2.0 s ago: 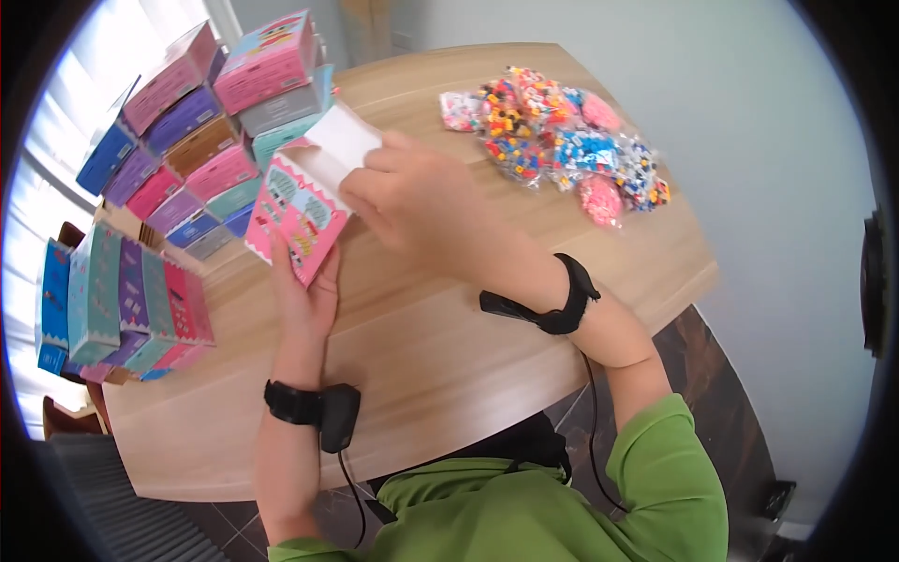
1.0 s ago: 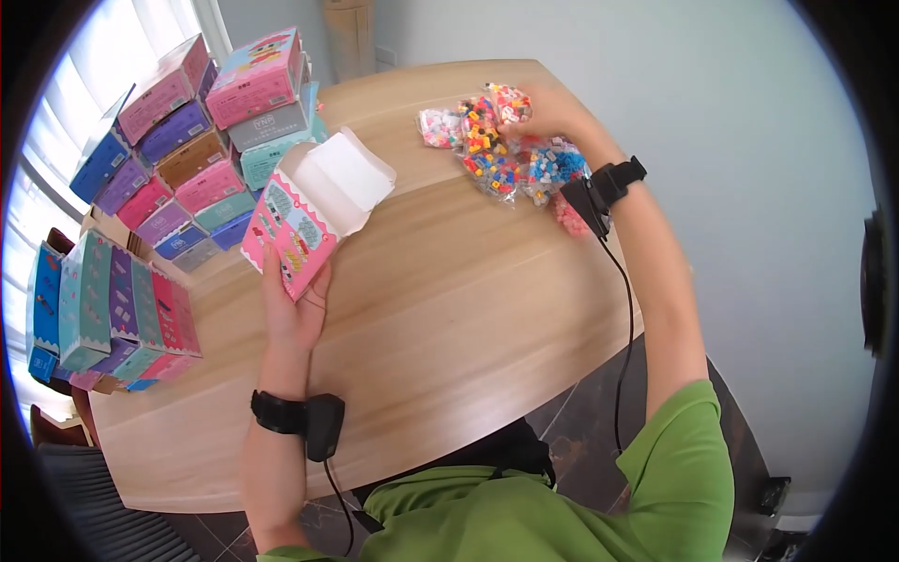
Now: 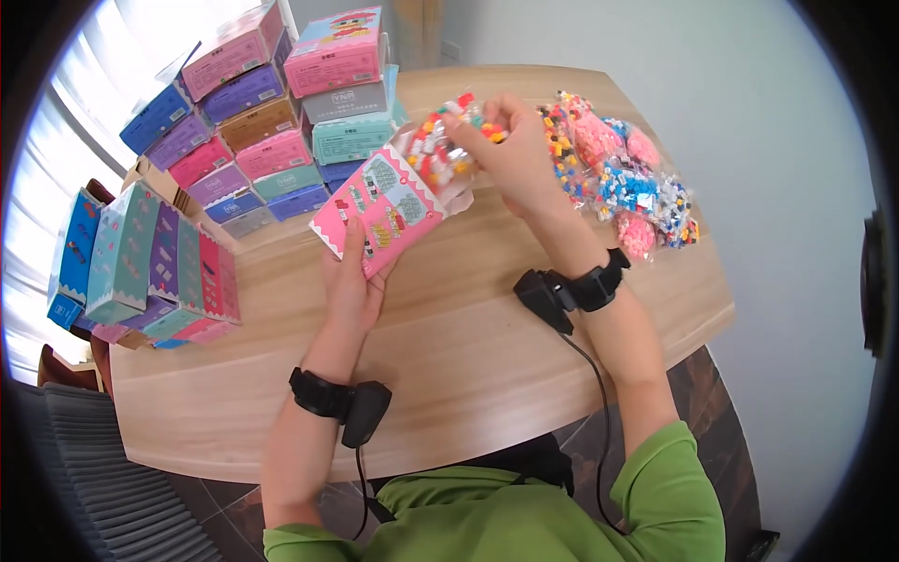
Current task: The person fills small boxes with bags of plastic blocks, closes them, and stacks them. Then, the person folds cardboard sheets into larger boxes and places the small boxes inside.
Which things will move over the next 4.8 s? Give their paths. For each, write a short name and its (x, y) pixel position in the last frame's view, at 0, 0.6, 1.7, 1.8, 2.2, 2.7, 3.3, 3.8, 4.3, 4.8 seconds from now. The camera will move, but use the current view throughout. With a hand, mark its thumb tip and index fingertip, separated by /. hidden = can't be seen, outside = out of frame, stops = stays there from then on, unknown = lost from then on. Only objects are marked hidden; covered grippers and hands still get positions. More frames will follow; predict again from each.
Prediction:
pink box with small toy pictures: (382, 208) (372, 213) (370, 218) (364, 216) (284, 143) (98, 234) (86, 241) stops
pink and blue duck box: (334, 51) (334, 51) (334, 51) (334, 51) (334, 51) (334, 51) (352, 34) (368, 21) (392, 214) (371, 216)
left hand: (348, 217)/(360, 204) (338, 222)/(378, 209) (340, 223)/(367, 209) (338, 224)/(362, 209) (366, 266)/(406, 210) (370, 251)/(398, 238) (373, 255)/(400, 230) (378, 248)/(409, 225) (372, 248)/(375, 209) (327, 231)/(345, 206)
right hand: (449, 121)/(483, 129) (414, 226)/(382, 148) (388, 192)/(400, 125) (383, 208)/(396, 139) (321, 56)/(308, 53) (84, 192)/(127, 143) (130, 53)/(146, 2) outside (413, 182)/(431, 170) (446, 202)/(437, 203)

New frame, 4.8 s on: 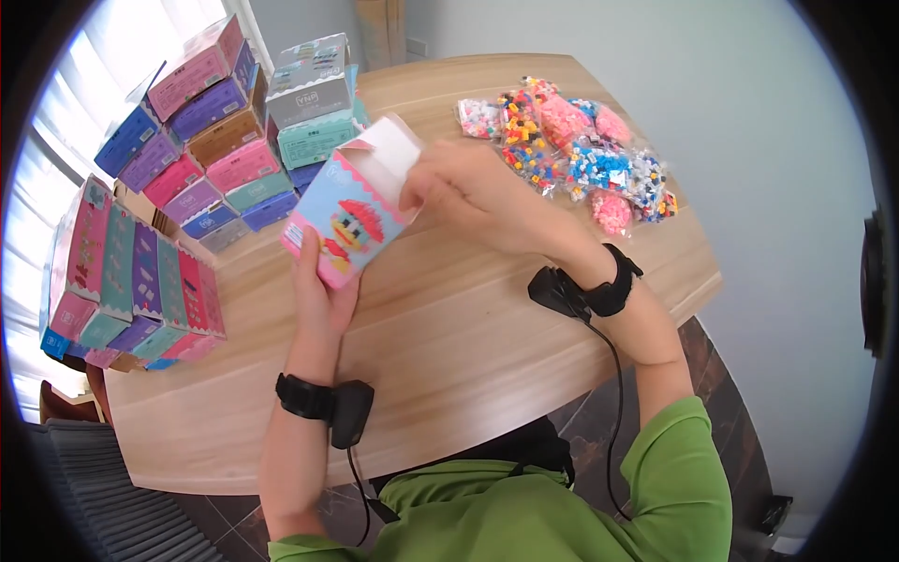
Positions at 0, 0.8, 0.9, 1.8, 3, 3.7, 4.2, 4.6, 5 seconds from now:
pink and blue duck box: (348, 208) (356, 221) (356, 220) (349, 214) (345, 218) (330, 224) (287, 281) (227, 296) (223, 298)
bag of yellow, red and black blocks: (520, 118) (511, 115) (510, 115) (436, 158) hidden hidden hidden hidden hidden
left hand: (309, 229)/(324, 205) (301, 226)/(333, 209) (301, 225)/(332, 207) (300, 225)/(328, 205) (299, 224)/(337, 199) (294, 230)/(324, 205) (420, 376)/(460, 310) (424, 339)/(438, 324) (422, 317)/(438, 312)
right hand: (418, 187)/(410, 190) (452, 108)/(456, 58) (496, 118)/(492, 76) (428, 137)/(444, 130) (362, 185)/(341, 155) (336, 212)/(332, 158) (246, 232)/(268, 237) (251, 325)/(239, 272) (261, 246)/(285, 247)

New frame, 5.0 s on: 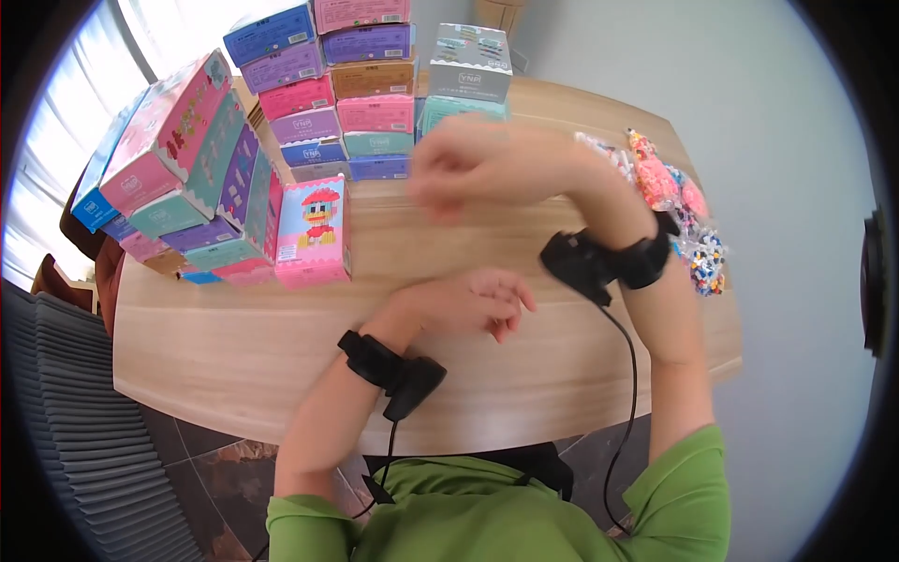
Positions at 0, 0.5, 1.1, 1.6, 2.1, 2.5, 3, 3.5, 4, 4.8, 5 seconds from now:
gray printed box: (471, 63) (471, 63) (463, 66) (510, 64) (586, 127) (482, 183) (469, 207) (466, 212) (476, 224) (462, 219) (462, 210)
bag of gray, blue and red blocks: (615, 206) (615, 206) (615, 206) (615, 206) (615, 206) (615, 206) (615, 206) (621, 188) (630, 163) (561, 180) hidden
left hand: (516, 313)/(531, 314) (302, 145)/(261, 130) (303, 140)/(294, 126) (337, 171)/(325, 138) (519, 282)/(504, 197) (425, 191)/(422, 170) (410, 207)/(429, 193) (402, 215)/(443, 206) (422, 218)/(448, 210) (427, 218)/(444, 209) (411, 215)/(436, 206)
right hand: (422, 196)/(436, 205) (510, 47)/(527, 69) (478, 53)/(471, 62) (517, 48)/(533, 32) (623, 103)/(616, 86) (560, 194)/(568, 189) (534, 229)/(515, 191) (595, 187)/(588, 142) (630, 169)/(636, 141) (579, 162)/(594, 184) (535, 256)/(530, 187)

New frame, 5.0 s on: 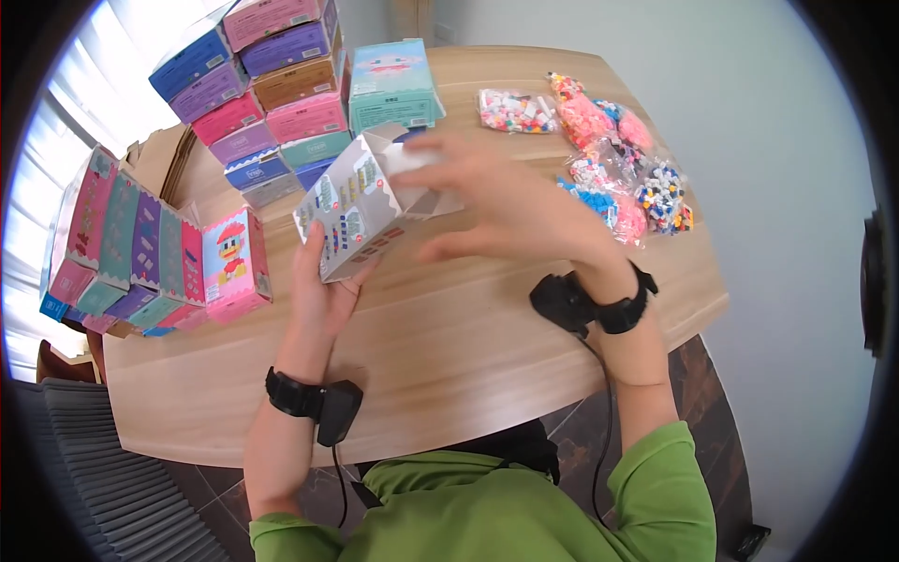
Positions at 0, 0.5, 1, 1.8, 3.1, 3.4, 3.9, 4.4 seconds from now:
gray printed box: (354, 205) (362, 214) (375, 215) (215, 261) stops
mint box with pastel character: (393, 86) (393, 86) (393, 86) (393, 86) (404, 62) (364, 192) (338, 220) (328, 218)
left hand: (312, 223)/(341, 205) (320, 225)/(349, 209) (328, 222)/(347, 205) (409, 294)/(418, 256) (397, 280)/(410, 234) (370, 267)/(313, 196) (293, 223)/(291, 192) (297, 224)/(314, 211)
right hand: (428, 236)/(406, 164) (404, 177)/(384, 128) (404, 155)/(391, 131) (211, 225)/(211, 192) outside/(440, 2) (376, 116)/(399, 132) (385, 197)/(347, 184) (372, 191)/(347, 138)

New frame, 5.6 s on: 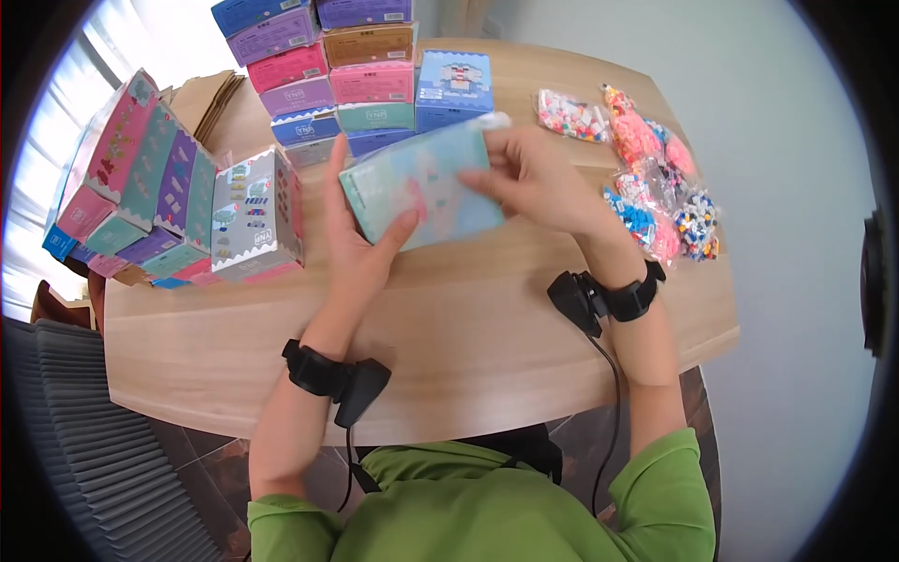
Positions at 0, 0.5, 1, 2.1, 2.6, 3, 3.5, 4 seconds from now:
mint box with pastel character: (424, 185) (405, 183) (422, 174) (409, 186) (417, 205) (442, 203) (424, 191) (414, 180)
bag of blue and white blocks: (632, 221) (632, 221) (632, 221) (564, 142) (541, 182) (535, 158) (495, 153) hidden
left hand: (419, 207)/(342, 137) (353, 188)/(368, 166) (426, 240)/(371, 155) (359, 193)/(420, 189) (370, 210)/(414, 180) (416, 275)/(403, 166) (403, 271)/(383, 163) (398, 262)/(376, 154)
right hand: (460, 181)/(467, 185) (463, 153)/(446, 151) (473, 184)/(483, 145) (573, 154)/(560, 119) (558, 191)/(544, 157) (556, 176)/(529, 163) (505, 198)/(534, 187) (489, 202)/(485, 169)

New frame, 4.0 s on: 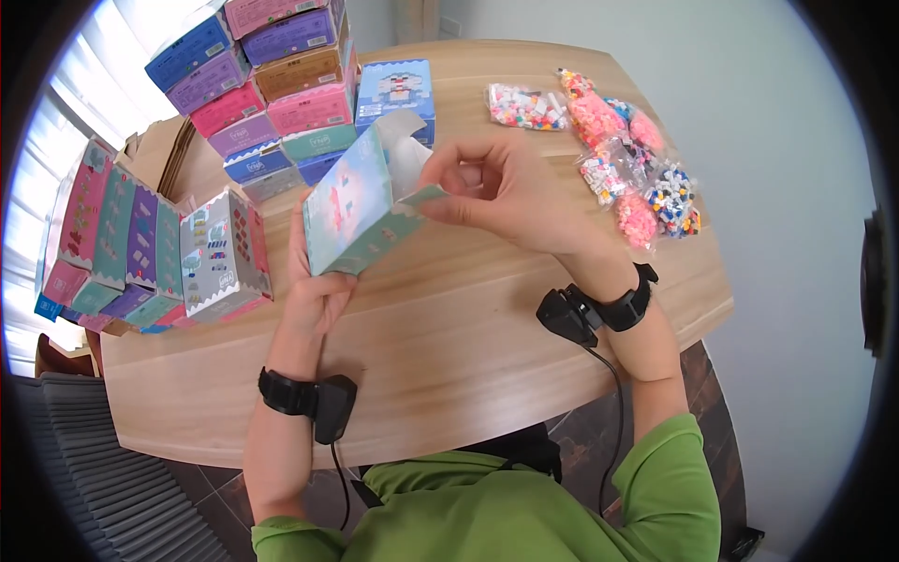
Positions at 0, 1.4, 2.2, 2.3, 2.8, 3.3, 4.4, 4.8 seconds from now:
mint box with pastel character: (362, 201) (380, 195) (199, 254) stops
blue box with block character: (396, 93) (396, 93) (396, 93) (396, 93) (403, 111) (357, 207) (362, 198) (361, 198)
bag of white and pink blocks: (527, 107) (527, 107) (527, 107) (527, 107) (527, 107) (527, 107) (527, 73) (508, 76)
left hand: (353, 287)/(321, 182) (373, 277)/(321, 187) (399, 265)/(405, 234) (397, 264)/(403, 226) (401, 268)/(407, 224) (324, 222)/(336, 200) (318, 215)/(340, 204) (320, 214)/(343, 203)
right hand: (423, 220)/(417, 185) (416, 167)/(408, 130) (182, 269)/(178, 187) (181, 229)/(196, 185) (398, 65)/(420, 72) (407, 181)/(385, 179) (529, 69)/(528, 46) (518, 52)/(521, 42)

